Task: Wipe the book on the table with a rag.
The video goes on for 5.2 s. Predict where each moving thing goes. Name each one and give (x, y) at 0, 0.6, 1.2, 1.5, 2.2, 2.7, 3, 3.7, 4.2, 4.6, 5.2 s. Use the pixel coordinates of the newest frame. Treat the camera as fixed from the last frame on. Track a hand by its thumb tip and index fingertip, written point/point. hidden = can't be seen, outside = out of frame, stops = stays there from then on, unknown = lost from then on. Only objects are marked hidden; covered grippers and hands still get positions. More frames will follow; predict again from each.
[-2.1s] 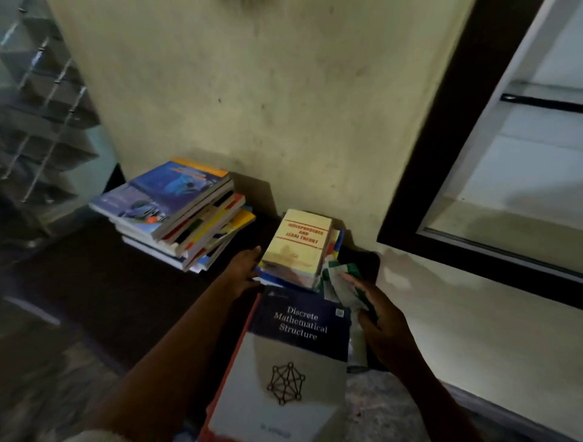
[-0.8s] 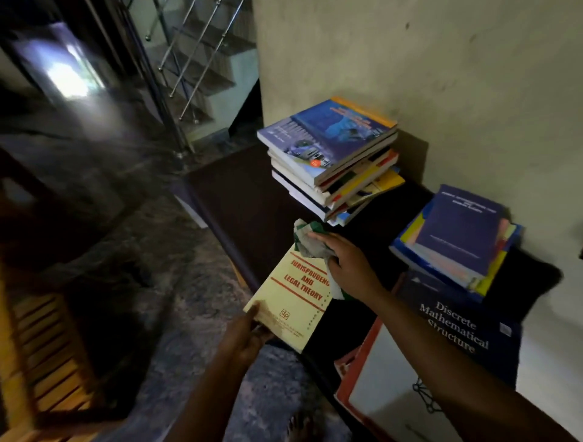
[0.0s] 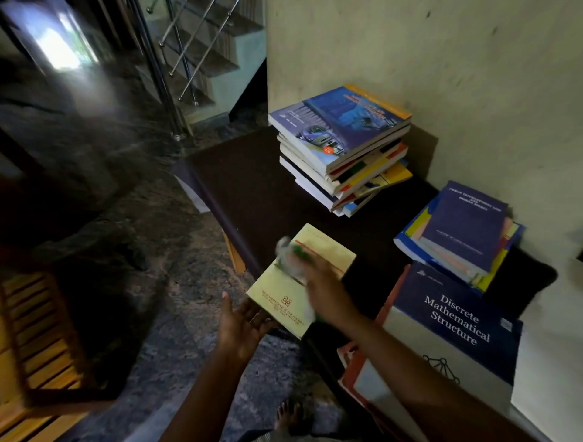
green and white rag: (291, 257) (275, 301) (344, 231) (337, 229) (271, 282) (299, 282) (313, 273) (530, 302) (562, 309) outside (525, 265)
yellow Jurisprudence and Legal Theory book: (301, 279) (302, 278) (311, 273) (308, 284) (316, 276) (313, 282) (308, 280) (440, 340) (450, 343) stops
purple Public International Law book: (465, 226) (465, 226) (465, 226) (465, 226) (465, 226) (465, 226) (465, 226) (465, 226) (464, 225) (452, 225) (445, 222)
left hand: (229, 291)/(263, 294) (252, 292)/(267, 294) (292, 314)/(308, 303) (264, 291)/(256, 275) (259, 294)/(262, 288) (260, 288)/(267, 291) (265, 279)/(275, 278) (435, 377)/(445, 381) (438, 241)/(430, 229) (435, 245)/(410, 238) (409, 231)/(409, 233)
right hand: (298, 274)/(287, 256) (292, 318)/(268, 286) (364, 258)/(345, 220) (349, 248)/(337, 212) (277, 301)/(259, 275) (301, 318)/(282, 279) (334, 293)/(309, 262) (553, 346)/(546, 296) (570, 345)/(576, 304) outside (531, 291)/(532, 254)

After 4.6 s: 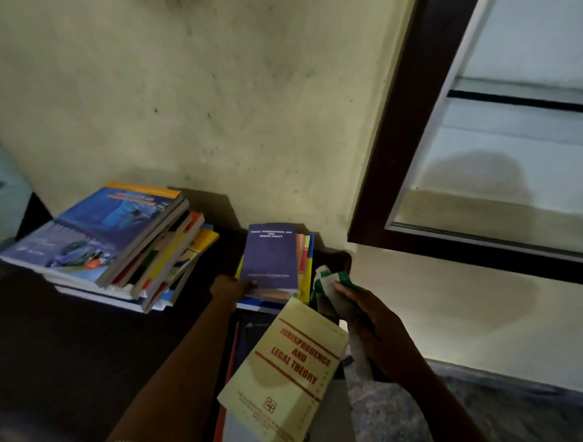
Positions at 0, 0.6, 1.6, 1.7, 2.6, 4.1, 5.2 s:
green and white rag: (332, 292) (288, 285) (141, 342) (130, 352) (142, 363) (145, 353) (87, 387)
purple Public International Law book: (271, 257) (262, 259) (145, 409) (139, 419) (137, 416) (133, 431) (127, 429)
left hand: (258, 285)/(240, 289) (232, 287)/(230, 289) outside outside outside outside outside
right hand: (343, 314)/(335, 286) (302, 302)/(286, 275) (175, 347)/(128, 334) (158, 354)/(116, 341) (162, 380)/(136, 352) (161, 368)/(141, 332) (115, 392)/(75, 359)

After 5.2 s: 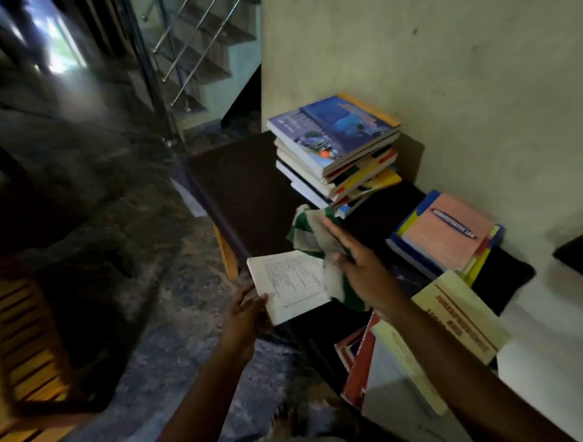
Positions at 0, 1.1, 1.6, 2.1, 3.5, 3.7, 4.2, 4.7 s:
green and white rag: (317, 237) (573, 314) (578, 279) (523, 239) (294, 253) (262, 285) (316, 253) (365, 244)
purple Public International Law book: (297, 283) (470, 335) (464, 322) stops
pink Administrative Law book: (448, 231) (448, 231) (448, 231) (460, 203) (298, 282) (299, 280) (299, 280) (296, 256)
left hand: (264, 294)/(263, 281) (460, 342)/(467, 310) (428, 238)/(399, 224) (441, 187)/(432, 180) (246, 293)/(259, 293) (225, 287)/(257, 288) (261, 276)/(264, 269) (287, 303)/(302, 285)
right hand: (329, 252)/(320, 214) outside outside (536, 261)/(534, 230) (293, 292)/(276, 260) (267, 319)/(244, 288) (325, 265)/(321, 233) (373, 261)/(381, 226)

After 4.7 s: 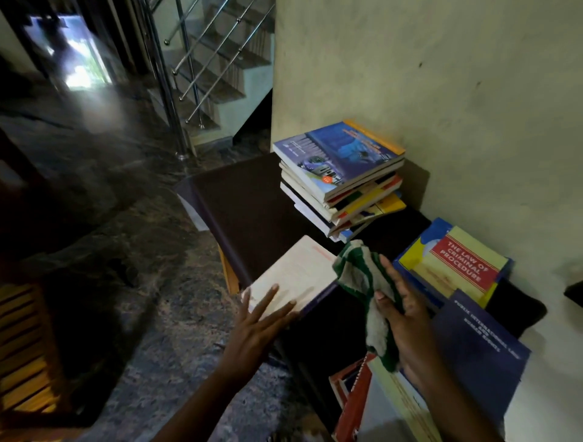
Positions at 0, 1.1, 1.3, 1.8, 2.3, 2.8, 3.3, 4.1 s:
green and white rag: (363, 275) (267, 291) (254, 313) (367, 267) outside outside (579, 293) (499, 257)
pink Administrative Law book: (293, 281) (300, 286) (299, 289) (319, 283) (452, 347) (458, 352) stops
yellow and red Criminal Procedure book: (459, 265) (459, 265) (459, 265) (459, 265) (459, 265) (459, 265) (455, 265) (445, 262)
left hand: (281, 330)/(298, 312) (246, 313)/(257, 310) (224, 308)/(250, 311) (300, 289)/(298, 290) (446, 404)/(464, 389) (486, 361)/(489, 349) (435, 266)/(401, 243) (434, 255)/(398, 246)
right hand: (371, 293)/(379, 258) (272, 322)/(258, 293) (272, 333)/(250, 301) (384, 289)/(381, 243) outside outside outside (508, 275)/(514, 241)

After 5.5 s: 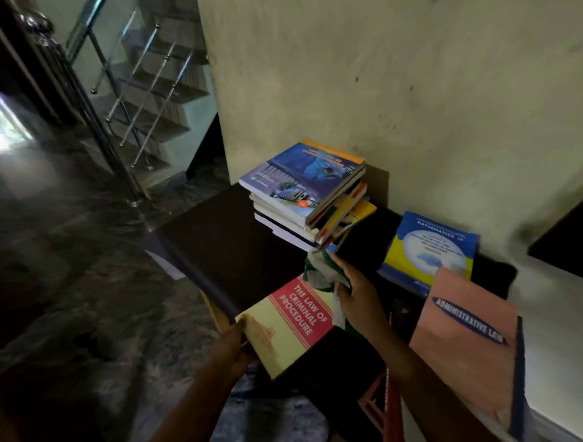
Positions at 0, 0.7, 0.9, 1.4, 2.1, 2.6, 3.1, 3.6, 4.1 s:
green and white rag: (323, 272) (287, 291) (245, 322) (352, 279) (356, 280) (345, 289) (276, 335) (361, 287) (558, 300)
yellow and red Criminal Procedure book: (291, 319) (290, 322) (293, 317) (292, 296) (312, 324) (309, 324) (317, 324) (328, 306) (451, 301)
left hand: (249, 319)/(252, 320) (239, 324)/(249, 330) (221, 312)/(246, 328) (266, 298)/(264, 299) (277, 345)/(273, 333) (283, 362)/(285, 360) (271, 353)/(282, 359) (303, 301)/(303, 301) (423, 328)/(444, 312)
right hand: (334, 282)/(330, 254) (273, 338)/(270, 296) (241, 354)/(229, 329) (357, 299)/(367, 264) (363, 304)/(368, 269) (339, 310)/(342, 278) (297, 351)/(291, 321) (372, 308)/(381, 272) (580, 352)/outside

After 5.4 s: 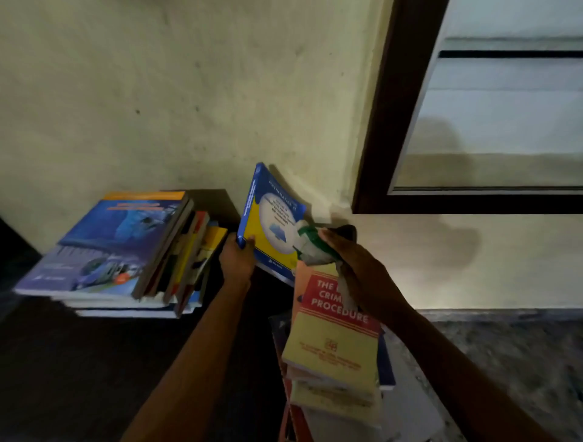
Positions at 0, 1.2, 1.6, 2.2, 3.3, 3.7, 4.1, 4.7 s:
green and white rag: (313, 244) (192, 324) (148, 423) (233, 333) (190, 384) (184, 394) (193, 329) (121, 420)
blue and yellow Mathematics book: (273, 223) (193, 409) (194, 405) (193, 416) (109, 424) (152, 436) (164, 423) (169, 422)
left hand: (250, 236)/(247, 242) outside outside outside outside outside outside outside
right hand: (337, 258)/(329, 224) (210, 350)/(190, 316) outside (250, 363)/(223, 341) (229, 409)/(195, 371) (214, 403)/(185, 372) (203, 357)/(189, 324) (172, 406)/(143, 388)

